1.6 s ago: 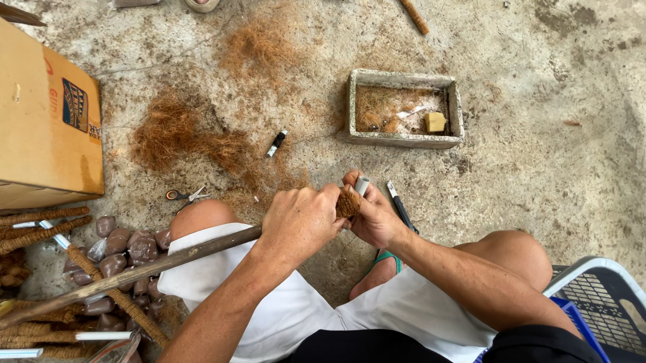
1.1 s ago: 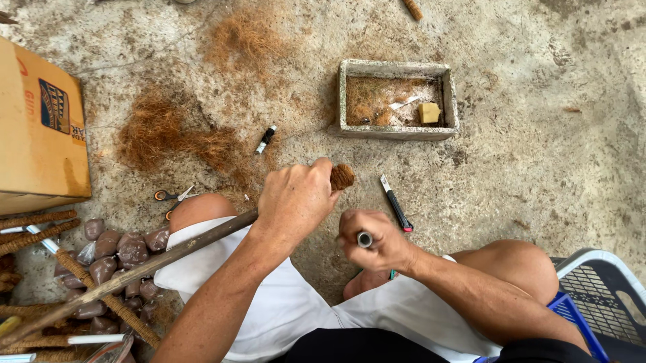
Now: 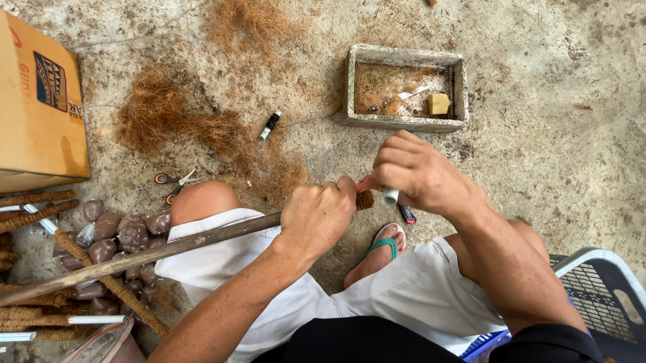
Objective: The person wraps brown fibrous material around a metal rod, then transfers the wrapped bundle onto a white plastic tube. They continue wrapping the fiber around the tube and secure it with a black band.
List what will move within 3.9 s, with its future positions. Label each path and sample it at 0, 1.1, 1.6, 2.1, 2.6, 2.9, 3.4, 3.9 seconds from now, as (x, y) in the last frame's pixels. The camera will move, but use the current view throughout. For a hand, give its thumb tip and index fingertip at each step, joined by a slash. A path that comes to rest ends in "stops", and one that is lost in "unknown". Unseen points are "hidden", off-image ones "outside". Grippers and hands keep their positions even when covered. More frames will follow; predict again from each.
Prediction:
long wooden stick with fiber-wrapped tip: (187, 243) (180, 246) (185, 244) (182, 240) (193, 239) (191, 246) (188, 254) (201, 256)
short white plastic tube with thread: (390, 197) (378, 186) (355, 223) (380, 219) (384, 168) (366, 166) (377, 167) (383, 179)
left hand: (342, 195)/(338, 197) (344, 193)/(331, 168) (345, 177)/(333, 155) (347, 196)/(341, 185) (359, 219)/(353, 201) (364, 213)/(354, 187) (350, 186)/(335, 162) (353, 187)/(350, 182)
right hand: (367, 190)/(379, 182) (355, 187)/(359, 184) (347, 225)/(352, 212) (377, 215)/(375, 205) (370, 193)/(378, 177) (362, 180)/(357, 175) (360, 173)/(361, 164) (378, 181)/(374, 167)

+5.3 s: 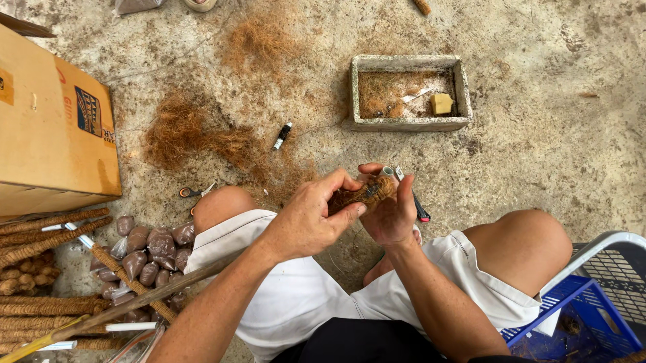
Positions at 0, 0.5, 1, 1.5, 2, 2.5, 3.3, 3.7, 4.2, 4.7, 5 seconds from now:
long wooden stick with fiber-wrapped tip: (207, 271) (212, 277) (235, 300) (353, 199) (312, 261) (314, 258) (298, 282) (293, 287) (289, 291) (290, 290) (292, 287)
short white plastic tube with thread: (388, 173) (394, 175) (387, 180) (382, 184) (384, 189) (385, 185) (377, 188) (371, 187) stops
small tuft of brown coconut fiber: hidden (298, 173) (298, 173) (298, 173) (308, 165) (308, 156) (248, 131) (287, 154) hidden hidden hidden
left hand: (363, 208)/(358, 193) (365, 207)/(360, 192) (362, 203)/(360, 188) (361, 201)/(347, 187) (312, 177)/(304, 156) (302, 160)/(308, 159) (255, 133)/(256, 135) (292, 157)/(286, 160) (323, 210)/(327, 197) (278, 182)/(287, 167) (298, 202)/(300, 184)
right hand: (403, 182)/(370, 173) (411, 177)/(380, 170) (402, 181)/(370, 177) (376, 181)/(361, 187) (377, 184)/(361, 193) (378, 182)/(363, 191) (368, 184)/(354, 192) (361, 184)/(348, 193) stops

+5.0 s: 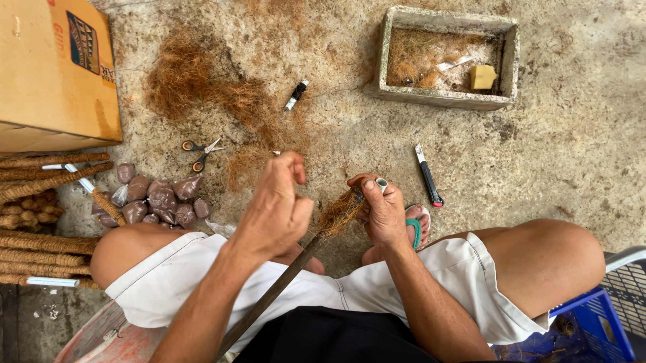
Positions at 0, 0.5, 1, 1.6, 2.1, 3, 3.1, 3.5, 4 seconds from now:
long wooden stick with fiber-wrapped tip: (283, 281) (337, 214) (281, 283) (280, 286) (279, 285) stops
left hand: (299, 194)/(303, 176) (342, 213)/(339, 195) (364, 204)/(355, 196) (365, 202)/(356, 191) (365, 203)/(356, 189) (365, 216)/(377, 176) (366, 214)/(376, 174) (362, 207)/(355, 177) (358, 203)/(350, 178)
right hand: (370, 181)/(354, 185) (369, 181)/(354, 185) (372, 181)/(355, 183) (374, 181)/(357, 183) (383, 188)/(358, 182) (361, 188)/(354, 184) (362, 189)/(353, 184) (363, 188)/(354, 180) (376, 184)/(359, 172)

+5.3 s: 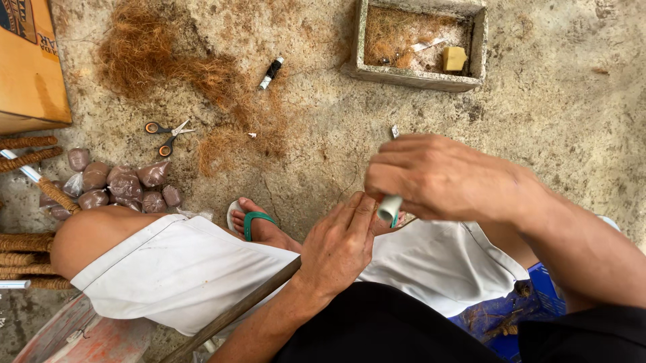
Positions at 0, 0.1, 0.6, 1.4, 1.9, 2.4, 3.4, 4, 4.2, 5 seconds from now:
long wooden stick with fiber-wrapped tip: (268, 286) (268, 289) (273, 285) (272, 270) (268, 287) (267, 289) (262, 286) (267, 288) (269, 286) (328, 198)
short white plastic tube with thread: (390, 208) (381, 189) (339, 142) (408, 242) (387, 238) (369, 154) (414, 255) (378, 250) (350, 207) (378, 176)
left hand: (376, 216)/(368, 194) (376, 222)/(370, 193) (377, 219)/(371, 194) (360, 192)/(345, 189) (372, 220)/(363, 199) (377, 220)/(363, 204) (361, 203)/(348, 201) (368, 222)/(362, 210) (375, 225)/(366, 212) (344, 188)/(331, 187)
right hand: (388, 186)/(394, 195) (368, 182)/(383, 180) (322, 165)/(345, 155) (381, 248)/(397, 240) (388, 208)/(390, 210) (355, 181)/(370, 170) (401, 252)/(413, 244) (375, 215)/(394, 213) (338, 189)/(359, 180) (358, 176)/(367, 188)

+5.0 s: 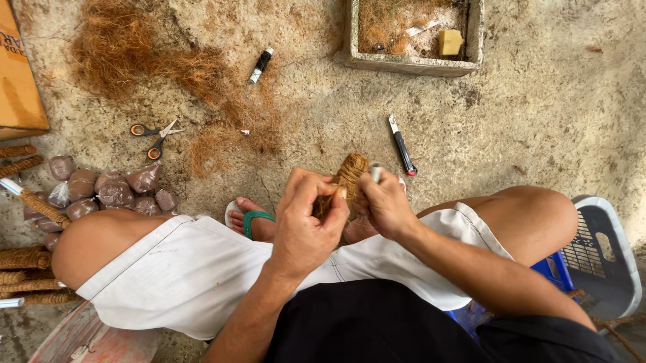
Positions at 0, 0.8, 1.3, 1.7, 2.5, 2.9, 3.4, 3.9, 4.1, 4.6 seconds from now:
long wooden stick with fiber-wrapped tip: (328, 204) (328, 209) (271, 301) (270, 298) (340, 209) (343, 212) (275, 304) (342, 216) (323, 201) (335, 193)
short white plastic tube with thread: (376, 173) (410, 256) (339, 192) (330, 170) (417, 223) (412, 276) (329, 202) (352, 169) (384, 179) (389, 187)
left hand: (345, 193)/(332, 193) (345, 198)/(337, 194) (379, 235)/(371, 224) (375, 227)/(364, 221) (362, 204)/(342, 195) (359, 208)/(343, 200) (390, 246)/(375, 232) (361, 214)/(350, 193) (343, 201)/(335, 188) (337, 181)/(327, 192)
right hand: (355, 174)/(365, 186) (402, 262)/(415, 249) (318, 199)/(346, 185) (310, 182)/(332, 184) (386, 226)/(399, 231) (392, 266)/(410, 261) (305, 213)/(340, 198) (335, 168)/(337, 180) (367, 176)/(365, 192) (371, 184)/(382, 208)

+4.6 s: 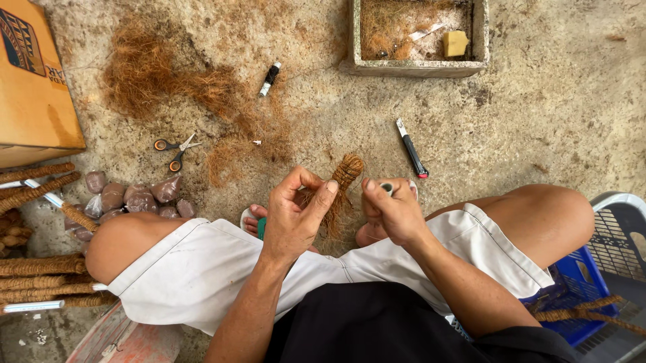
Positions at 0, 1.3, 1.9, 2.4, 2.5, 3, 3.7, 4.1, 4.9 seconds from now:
long wooden stick with fiber-wrapped tip: (331, 197) (324, 193) (327, 196) (339, 219) (341, 224) (355, 251) (347, 241) (360, 234) (354, 209)
short white plastic tube with thread: (387, 190) (360, 218) (401, 244) (348, 266) (343, 247) (342, 234) (319, 215) (296, 186) (393, 203)
left hand: (332, 186)/(323, 196) (347, 195)/(335, 186) (344, 202)/(324, 180) (377, 233)/(361, 215) (378, 235)/(371, 226) (375, 242)/(364, 236) (363, 240)/(357, 238) (371, 238)/(354, 234) (365, 227)/(350, 221)
right hand: (368, 187)/(382, 211) (336, 219)/(348, 220) (378, 244)/(389, 245) (338, 252)/(349, 240) (325, 248)/(344, 228) (318, 249)/(348, 216) (303, 251)/(335, 209) (281, 210)/(324, 197) (394, 199)/(380, 207)

